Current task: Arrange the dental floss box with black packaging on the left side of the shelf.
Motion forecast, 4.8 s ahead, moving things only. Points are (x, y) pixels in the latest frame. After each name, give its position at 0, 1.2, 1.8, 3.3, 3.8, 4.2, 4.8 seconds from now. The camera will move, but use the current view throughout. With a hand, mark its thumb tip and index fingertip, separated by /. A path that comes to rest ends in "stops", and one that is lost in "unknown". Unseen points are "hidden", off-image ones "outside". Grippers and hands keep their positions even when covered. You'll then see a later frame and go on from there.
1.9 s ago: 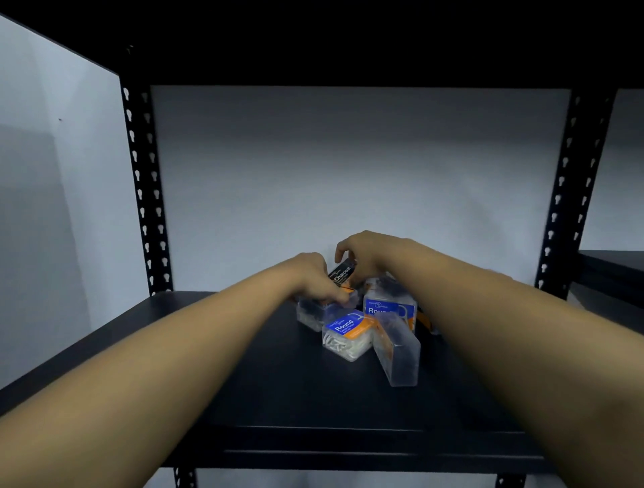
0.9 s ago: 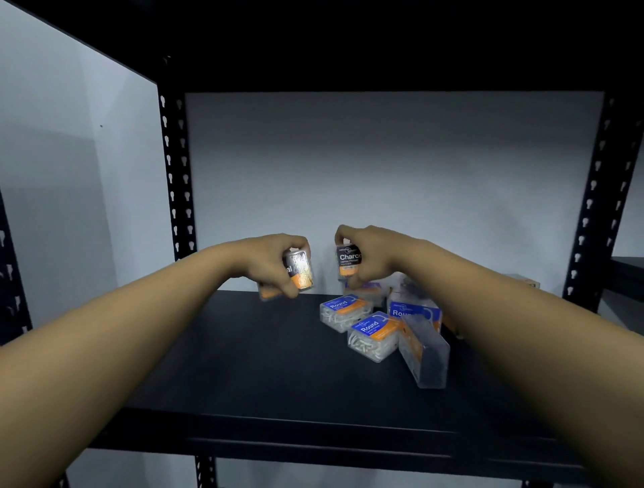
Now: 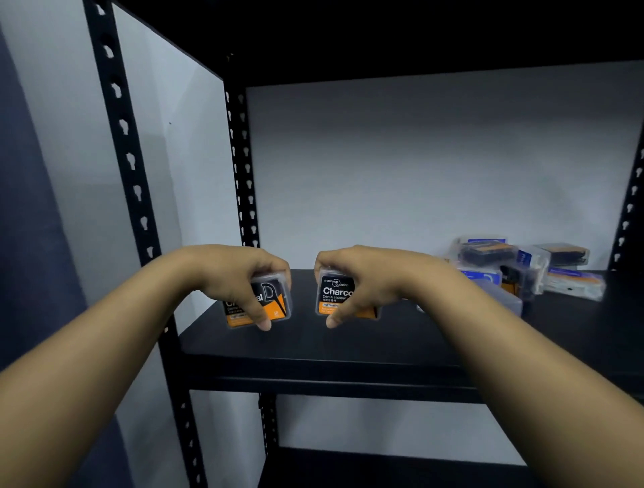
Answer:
black Charcoal floss box: (258, 300) (237, 326) (241, 320) (204, 323) stops
black Charcoal floss box: (347, 296) (293, 327) (286, 320) (308, 318) stops
left hand: (269, 331)/(287, 300) (242, 351)/(254, 327) (243, 346)/(250, 323) (432, 268)/(414, 257) (483, 256)/(460, 247) (501, 242)/(482, 233) (500, 260)/(484, 224)
right hand: (329, 326)/(325, 285) (268, 342)/(283, 316) (263, 334)/(271, 312) (455, 262)/(454, 246) (516, 247)/(508, 233) (532, 240)/(523, 226) (548, 244)/(541, 229)

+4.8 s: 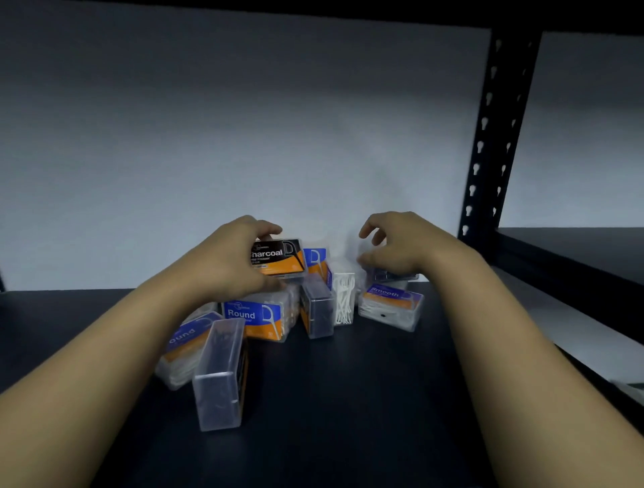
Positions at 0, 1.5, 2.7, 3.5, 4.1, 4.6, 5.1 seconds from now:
black Charcoal floss box: (276, 259) (249, 275) (236, 282) outside outside outside outside
black Charcoal floss box: (316, 305) (328, 332) (332, 316) (130, 292) outside outside outside
left hand: (285, 284)/(282, 231) (255, 295)/(264, 264) (254, 310)/(272, 283) outside outside outside outside
right hand: (359, 258)/(359, 236) (347, 340)/(309, 288) (304, 354)/(294, 322) (67, 347)/(65, 311) outside outside outside

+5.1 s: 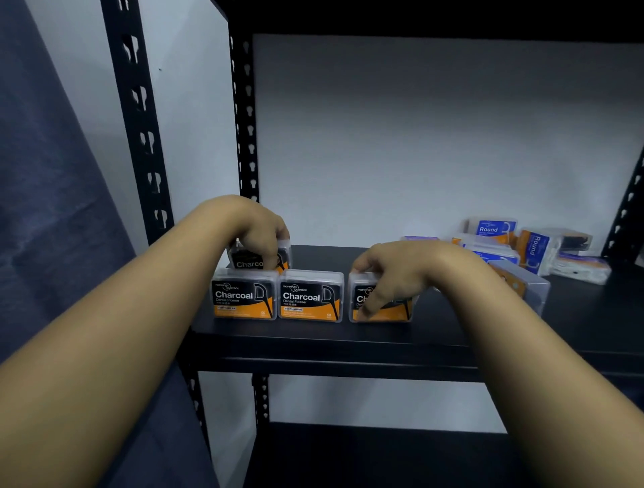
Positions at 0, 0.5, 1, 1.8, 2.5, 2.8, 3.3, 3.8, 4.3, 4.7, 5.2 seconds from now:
left hand: (265, 279)/(275, 264) (284, 273)/(294, 254) (274, 301)/(291, 279) (280, 300)/(290, 283) (266, 266)/(275, 253) (290, 250)/(293, 237) (374, 243)/(366, 243) (438, 233)/(426, 234) (502, 239)/(487, 237) (524, 236)/(507, 232) (565, 248)/(567, 230)
right hand: (357, 318)/(349, 279) (349, 308)/(348, 282) (343, 302)/(328, 272) (332, 302)/(324, 275) (328, 294)/(321, 275) (336, 264)/(332, 249) (421, 225)/(424, 224) (495, 239)/(489, 232) (558, 236)/(552, 230) (575, 236)/(571, 228) (574, 242)/(557, 227)

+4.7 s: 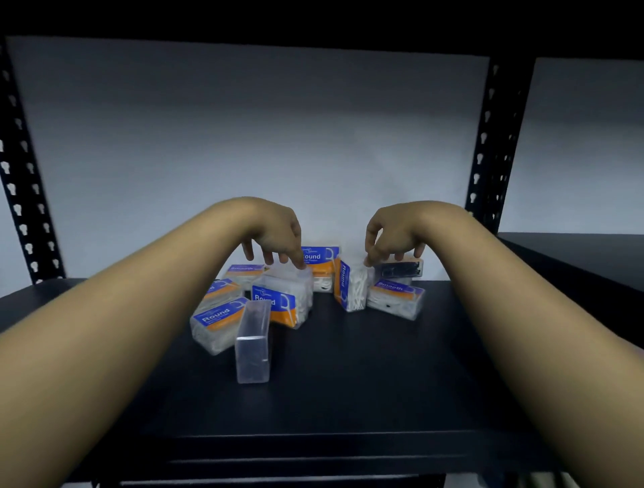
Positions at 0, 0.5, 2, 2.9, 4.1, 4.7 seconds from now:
black Charcoal floss box: (399, 269) (395, 263) (397, 264) (379, 254) (332, 256) (335, 254)
blue Round floss box: (351, 283) (353, 281) (335, 293) stops
purple Smooth floss box: (290, 277) (290, 277) (290, 277) (290, 277) (290, 277) (278, 269)
left hand: (303, 268)/(294, 262) (352, 280)/(368, 258) (351, 261)/(341, 258) (313, 261)/(313, 250) (271, 260)/(275, 254) (276, 266)/(283, 258)
right hand: (366, 265)/(373, 255) (391, 269)/(383, 251) (402, 252)/(390, 247) (384, 273)/(378, 240) (336, 280)/(329, 247) (339, 274)/(335, 245)

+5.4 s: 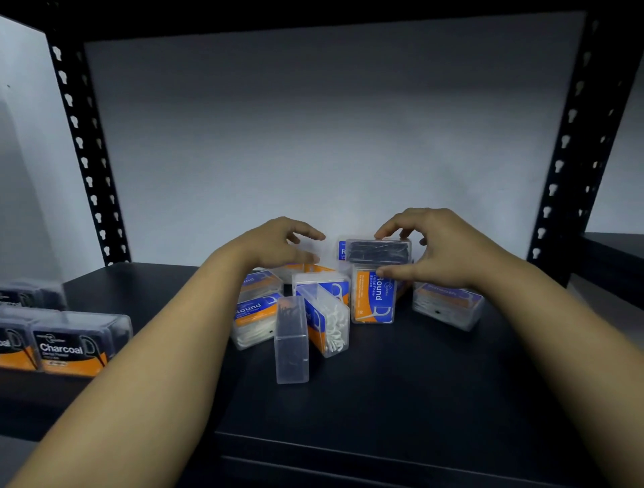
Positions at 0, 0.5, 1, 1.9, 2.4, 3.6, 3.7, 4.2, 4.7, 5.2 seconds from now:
black Charcoal floss box: (378, 251) (376, 242) (386, 242) (383, 246) (381, 244) (388, 246) (389, 247) (392, 249) (389, 253) (339, 216)
black Charcoal floss box: (292, 339) (292, 339) (292, 339) (292, 339) (292, 339) (292, 339) (290, 343) (278, 342) (284, 343) (230, 264)
purple Smooth floss box: (310, 258) (314, 257) (321, 250) (324, 255) (325, 255) (311, 265) stops
left hand: (318, 255)/(325, 238) (314, 248)/(313, 242) (312, 225)/(324, 219) (320, 225)/(340, 234) (329, 239)/(339, 223) (336, 321)/(297, 295) (321, 319)/(294, 295) (304, 348)/(307, 303) (312, 373)/(302, 328) (242, 298)/(274, 265)
right hand: (382, 273)/(378, 240) (380, 253)/(374, 228) (389, 234)/(383, 214) (381, 223)/(378, 227) (389, 239)/(379, 221) (371, 246)/(383, 229) (369, 247)/(382, 229) (374, 235)/(365, 219) (368, 274)/(382, 234) (313, 222)/(322, 196)

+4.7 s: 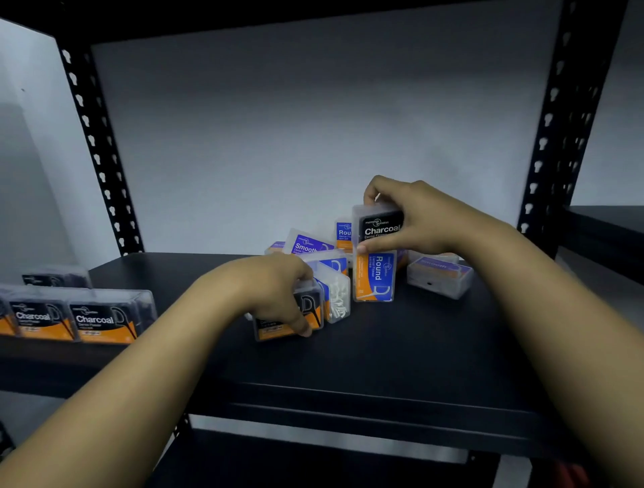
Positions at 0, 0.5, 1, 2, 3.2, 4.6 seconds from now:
black Charcoal floss box: (55, 278) (55, 278) (55, 278) (55, 278) (28, 277) hidden
black Charcoal floss box: (379, 227) (332, 194) (208, 202) (156, 272) (142, 280) hidden
black Charcoal floss box: (288, 312) (240, 241) (125, 214) (125, 275) (99, 277) (67, 282)
left hand: (313, 334)/(303, 298) (249, 268)/(276, 239) (125, 235)/(152, 215) (109, 292)/(133, 282) (55, 286)/(75, 277) (48, 261)/(58, 282)
right hand: (361, 247)/(374, 211) (308, 199)/(316, 177) (179, 213)/(181, 184) (138, 292)/(136, 278) (104, 274)/(126, 285) (65, 265)/(107, 277)

